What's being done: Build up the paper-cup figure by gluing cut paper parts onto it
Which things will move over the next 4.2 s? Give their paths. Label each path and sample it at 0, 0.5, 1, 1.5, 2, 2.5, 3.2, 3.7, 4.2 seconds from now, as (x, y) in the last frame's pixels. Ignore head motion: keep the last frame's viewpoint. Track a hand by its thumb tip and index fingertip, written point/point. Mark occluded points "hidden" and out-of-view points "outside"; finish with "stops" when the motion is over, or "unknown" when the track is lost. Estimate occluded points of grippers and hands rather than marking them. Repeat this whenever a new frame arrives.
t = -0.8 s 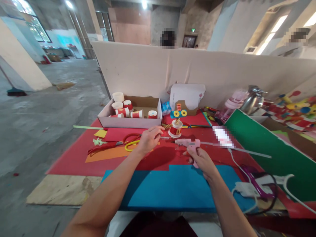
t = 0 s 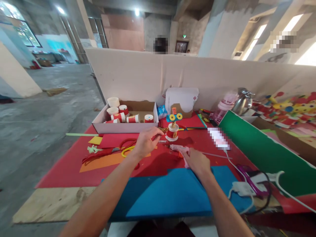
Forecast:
red paper circle: hidden (169, 106) (173, 105) (176, 109) (177, 109) (177, 109) (178, 107) stops
left hand: (160, 135)/(164, 136) (168, 105)/(169, 105) (171, 105)/(175, 106) (173, 108)/(178, 107) (173, 107)/(180, 107) stops
right hand: (182, 148)/(187, 155) (180, 110)/(179, 109) (172, 111)/(171, 109) (174, 112)/(174, 110) (175, 112)/(175, 110) (176, 114)/(175, 110) (176, 110)/(175, 110) stops

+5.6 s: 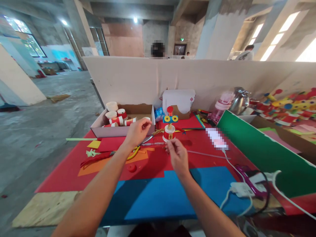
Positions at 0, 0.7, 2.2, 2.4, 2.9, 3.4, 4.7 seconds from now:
paper-cup figure with yellow eyes: (169, 131) (169, 131) (146, 105) stops
red paper circle: (170, 110) (170, 110) (144, 89) (144, 91) (147, 90) (142, 90) (142, 90)
left hand: (150, 124)/(152, 125) (170, 137)/(167, 126) (149, 109)/(147, 105) (149, 110)/(147, 106) (149, 109)/(147, 105) (144, 107)/(141, 102) (145, 137)/(149, 136)

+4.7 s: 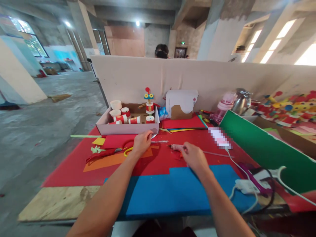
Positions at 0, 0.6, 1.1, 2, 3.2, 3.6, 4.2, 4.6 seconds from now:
pink hot glue gun: hidden (184, 152) (187, 141) stops
long orange paper strip: (111, 161) (111, 161) (111, 161) (111, 161) (111, 161) (111, 161) (121, 160) (119, 163)
left hand: (150, 135)/(153, 134) (148, 137)/(151, 136) (150, 139)/(154, 139) (148, 139)/(152, 138) (84, 139)/(85, 141) (85, 149)/(83, 152) (112, 161)/(113, 162) (110, 169)/(114, 166)

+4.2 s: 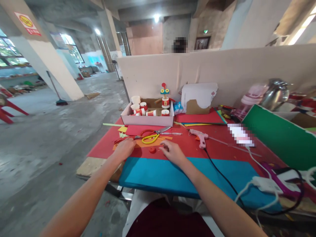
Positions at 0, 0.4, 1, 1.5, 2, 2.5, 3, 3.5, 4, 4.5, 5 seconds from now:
pink hot glue gun: (201, 136) (201, 136) (201, 136) (199, 137) (209, 138) stops
long orange paper strip: (140, 144) (139, 145) (143, 144) (139, 145) (134, 148) (172, 135) (174, 127) (183, 122) (169, 148) (174, 148) (171, 148)
left hand: (132, 145)/(133, 147) (131, 151)/(134, 150) (132, 147)/(136, 149) unknown
right hand: (161, 146)/(160, 144) (150, 147)/(146, 143) (181, 154)/(179, 151) (201, 143)/(203, 144) (209, 144)/(214, 144) (194, 152)/(196, 147) (162, 159)/(156, 156) (157, 177)/(155, 182) (210, 154)/(206, 148) (178, 154)/(175, 154) (180, 150)/(179, 153)

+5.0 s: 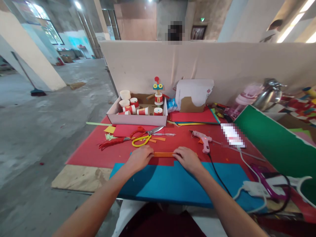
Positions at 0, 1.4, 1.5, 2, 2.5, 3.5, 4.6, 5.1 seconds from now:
left hand: (152, 153)/(152, 156) (155, 152)/(153, 154) (155, 152)/(153, 154) (154, 152)/(153, 153) (154, 151)/(153, 152) (165, 161)/(170, 160) (172, 164)/(175, 157) (172, 166)/(177, 157)
right hand: (173, 154)/(172, 156) (172, 153)/(174, 155) (172, 153)/(174, 155) (172, 152)/(174, 154) (171, 152)/(174, 154) (171, 151)/(174, 153) (186, 153)/(187, 157) (186, 153)/(187, 156)

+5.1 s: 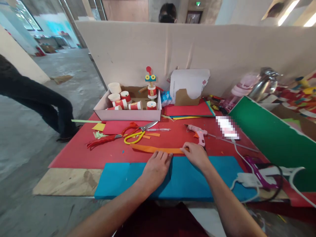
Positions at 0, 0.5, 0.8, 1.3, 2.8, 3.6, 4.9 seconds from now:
right hand: (182, 148)/(183, 151) (184, 148)/(184, 148) (185, 152)/(178, 147) (170, 171)/(171, 152) (173, 167)/(172, 150) (179, 161)/(177, 150) (182, 157)/(178, 145)

